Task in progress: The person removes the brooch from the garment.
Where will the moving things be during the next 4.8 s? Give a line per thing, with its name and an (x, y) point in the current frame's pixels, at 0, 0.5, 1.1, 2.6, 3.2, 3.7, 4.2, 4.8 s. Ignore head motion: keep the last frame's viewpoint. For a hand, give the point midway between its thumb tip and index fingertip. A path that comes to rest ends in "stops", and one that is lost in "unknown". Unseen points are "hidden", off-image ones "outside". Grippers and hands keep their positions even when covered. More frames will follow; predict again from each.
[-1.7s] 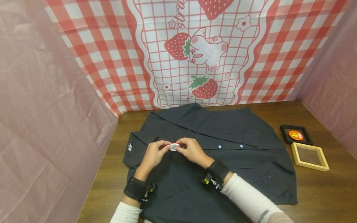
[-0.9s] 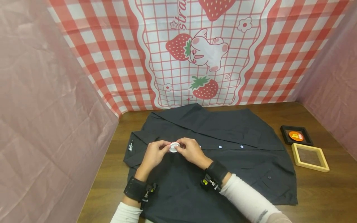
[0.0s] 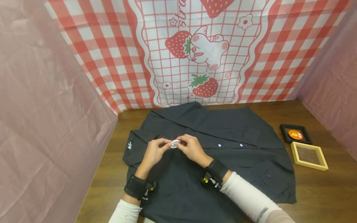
right hand: (179, 142) (179, 143) (180, 143) (180, 145) (179, 147) (179, 148) (180, 149) (182, 149)

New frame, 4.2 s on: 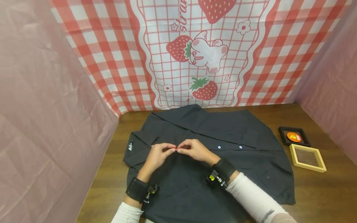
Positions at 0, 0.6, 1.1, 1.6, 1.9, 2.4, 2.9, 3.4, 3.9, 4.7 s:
round red and yellow brooch: (177, 149) (179, 149) (180, 149) (179, 148) (180, 147) (182, 146) (184, 144) (187, 144) (190, 143) (197, 143)
right hand: (181, 150) (182, 150) (183, 151) (183, 150) (183, 149) (185, 148) (187, 145) (188, 146) (191, 145) (198, 144)

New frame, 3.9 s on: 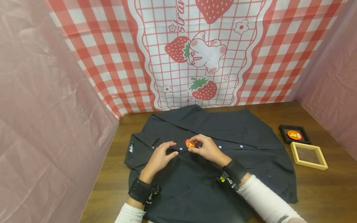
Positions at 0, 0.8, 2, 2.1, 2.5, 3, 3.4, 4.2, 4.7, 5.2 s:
round red and yellow brooch: (190, 144) (197, 143) (206, 142) (207, 142) (211, 141) (215, 141) (218, 141) (227, 139) (231, 138) (239, 138)
right hand: (192, 146) (198, 144) (207, 142) (207, 143) (211, 141) (216, 142) (219, 142) (228, 140) (232, 139) (240, 140)

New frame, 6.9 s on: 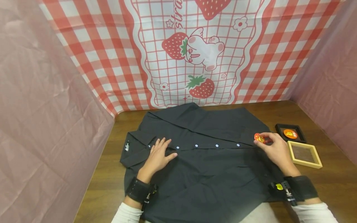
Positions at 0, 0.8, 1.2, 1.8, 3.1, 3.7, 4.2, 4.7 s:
round red and yellow brooch: (259, 138) (273, 141) (276, 142) (284, 145) (298, 152) stops
right hand: (260, 138) (273, 141) (275, 142) (283, 145) (300, 153) stops

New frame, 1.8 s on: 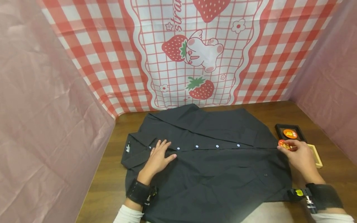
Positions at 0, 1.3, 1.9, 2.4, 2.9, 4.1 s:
round red and yellow brooch: (284, 144) (298, 151) (298, 151) (298, 152) (298, 151) hidden
right hand: (282, 145) (300, 152) (300, 152) (299, 153) (300, 153) (283, 142)

